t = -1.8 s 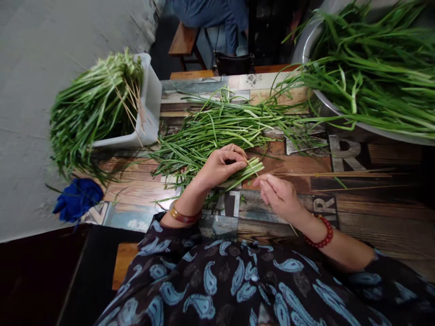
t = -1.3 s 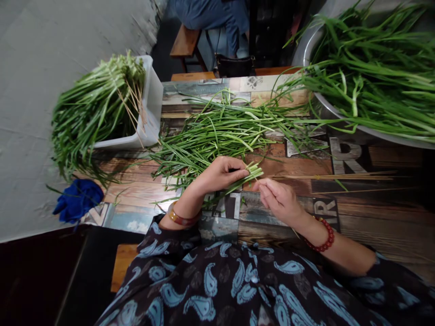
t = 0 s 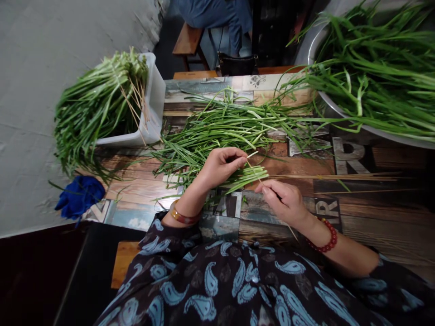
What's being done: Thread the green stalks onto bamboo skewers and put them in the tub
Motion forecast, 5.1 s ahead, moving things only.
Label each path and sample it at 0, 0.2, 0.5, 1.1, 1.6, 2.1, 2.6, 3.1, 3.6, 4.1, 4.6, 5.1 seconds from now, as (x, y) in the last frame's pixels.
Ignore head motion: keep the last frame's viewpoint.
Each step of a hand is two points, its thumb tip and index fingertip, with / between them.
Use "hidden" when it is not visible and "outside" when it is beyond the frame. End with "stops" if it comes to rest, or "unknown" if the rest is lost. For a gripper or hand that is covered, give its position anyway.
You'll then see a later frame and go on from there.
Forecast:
left hand: (248, 160)/(248, 163) (250, 160)/(249, 163) (250, 161)/(248, 164) (248, 161)/(247, 164) (249, 159)/(247, 162) (250, 160)/(247, 164) (249, 161)/(246, 164) (247, 159)/(247, 164) (249, 160)/(249, 165) (242, 155)/(245, 152) (250, 163)/(254, 166) (252, 164)/(251, 166)

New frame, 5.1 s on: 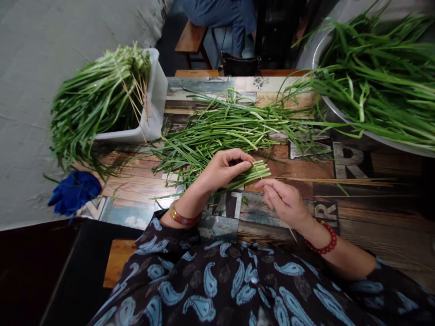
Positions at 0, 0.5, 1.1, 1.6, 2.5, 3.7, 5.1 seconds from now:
left hand: (254, 165)/(253, 167) (248, 157)/(246, 161) (249, 160)/(248, 162) (250, 160)/(247, 163) (252, 164)/(247, 168) (254, 167)/(247, 175) (248, 153)/(247, 155)

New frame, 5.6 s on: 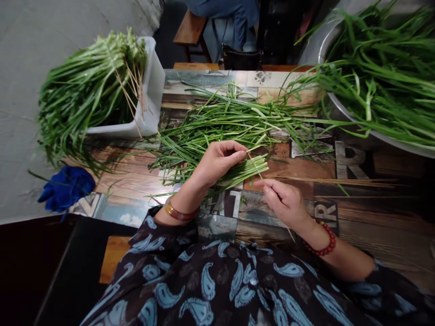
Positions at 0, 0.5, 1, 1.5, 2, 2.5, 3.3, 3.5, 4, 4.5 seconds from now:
bamboo skewer: (269, 192) (269, 192) (270, 193) (269, 192) (270, 194) (270, 193) (269, 194) (268, 194) (266, 197) (269, 203)
left hand: (250, 155)/(249, 157) (249, 155)/(248, 158) (249, 155)/(248, 157) (248, 156)/(248, 158) (248, 155)/(248, 157) (248, 155)/(249, 159) (252, 161)/(255, 159) (253, 163)/(251, 170) (246, 171)/(248, 171) (256, 143)/(254, 143)
right hand: (265, 188)/(254, 186) (266, 188)/(254, 186) (266, 188)/(254, 186) (265, 188)/(254, 187) (266, 188)/(253, 186) (265, 187)/(254, 187) (264, 187)/(254, 190) (264, 187)/(256, 190) (261, 192)/(253, 197) (261, 195)/(253, 199)

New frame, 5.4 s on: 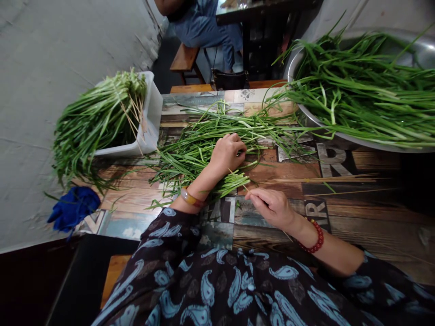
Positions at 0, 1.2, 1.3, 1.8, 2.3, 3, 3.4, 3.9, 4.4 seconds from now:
bamboo skewer: (260, 205) (259, 196) stops
single green stalk: (238, 154) (230, 160) (230, 161) (230, 161) (231, 162) (232, 161) (232, 163) hidden hidden
left hand: (243, 152)/(245, 154) (234, 162)/(236, 160) (234, 163)/(235, 161) (234, 163)/(234, 163) (233, 162)/(235, 163) (234, 160)/(238, 160) (235, 163)/(236, 167) (237, 168)/(240, 166) (238, 169)/(238, 176)
right hand: (252, 198)/(245, 201) (254, 191)/(246, 194) stops

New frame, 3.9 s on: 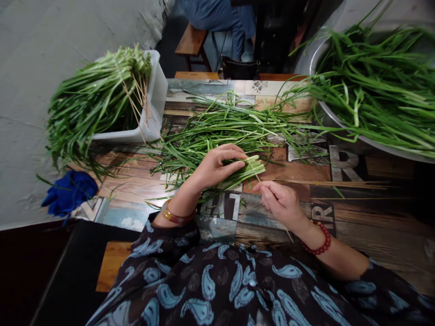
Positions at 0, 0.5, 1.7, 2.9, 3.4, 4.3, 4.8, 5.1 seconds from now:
bamboo skewer: (267, 196) (267, 196) (267, 205) (267, 194) stops
bunch of green stalks: (239, 174) (238, 175) (233, 183) (239, 173) (239, 173) (239, 173) (236, 173) (235, 174)
single green stalk: hidden hidden (250, 168) (239, 155) (240, 156) hidden hidden hidden
left hand: (247, 164)/(250, 162) (249, 166)/(247, 172) (250, 168)/(248, 170) (243, 156)/(240, 159) (242, 157)/(240, 159) (244, 159)/(240, 162) (249, 170)/(250, 166) (251, 168)/(233, 175)
right hand: (262, 188)/(254, 192) (261, 189)/(253, 193) (257, 199)/(250, 203) (263, 191)/(254, 191) (263, 190)/(254, 190) (262, 188)/(254, 192) (262, 189)/(254, 194) (263, 188)/(256, 190)

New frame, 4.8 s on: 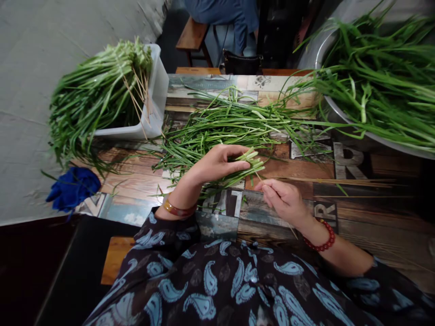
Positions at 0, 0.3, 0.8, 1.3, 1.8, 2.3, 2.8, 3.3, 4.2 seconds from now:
bamboo skewer: (268, 193) (271, 191) (271, 190) (274, 191) (276, 193) (284, 189) (292, 196) (278, 222) (270, 211)
bunch of green stalks: (239, 170) (237, 171) (236, 172) (235, 177) (239, 187) (245, 175) (233, 165) (223, 194) (219, 188)
left hand: (252, 167)/(253, 162) (254, 164)/(235, 171) (254, 167)/(239, 173) (258, 161)/(254, 171) (271, 172)/(264, 180) (253, 195)/(246, 182) (205, 188)/(201, 162) (184, 144)/(184, 135) (244, 154)/(245, 150)
right hand: (264, 187)/(256, 191) (266, 185)/(258, 187) (266, 183)/(258, 188) (267, 184)/(260, 188) (268, 184)/(261, 191) (279, 180)/(268, 183) (288, 182)/(275, 183) (278, 216)/(265, 217) (259, 193)/(256, 202)

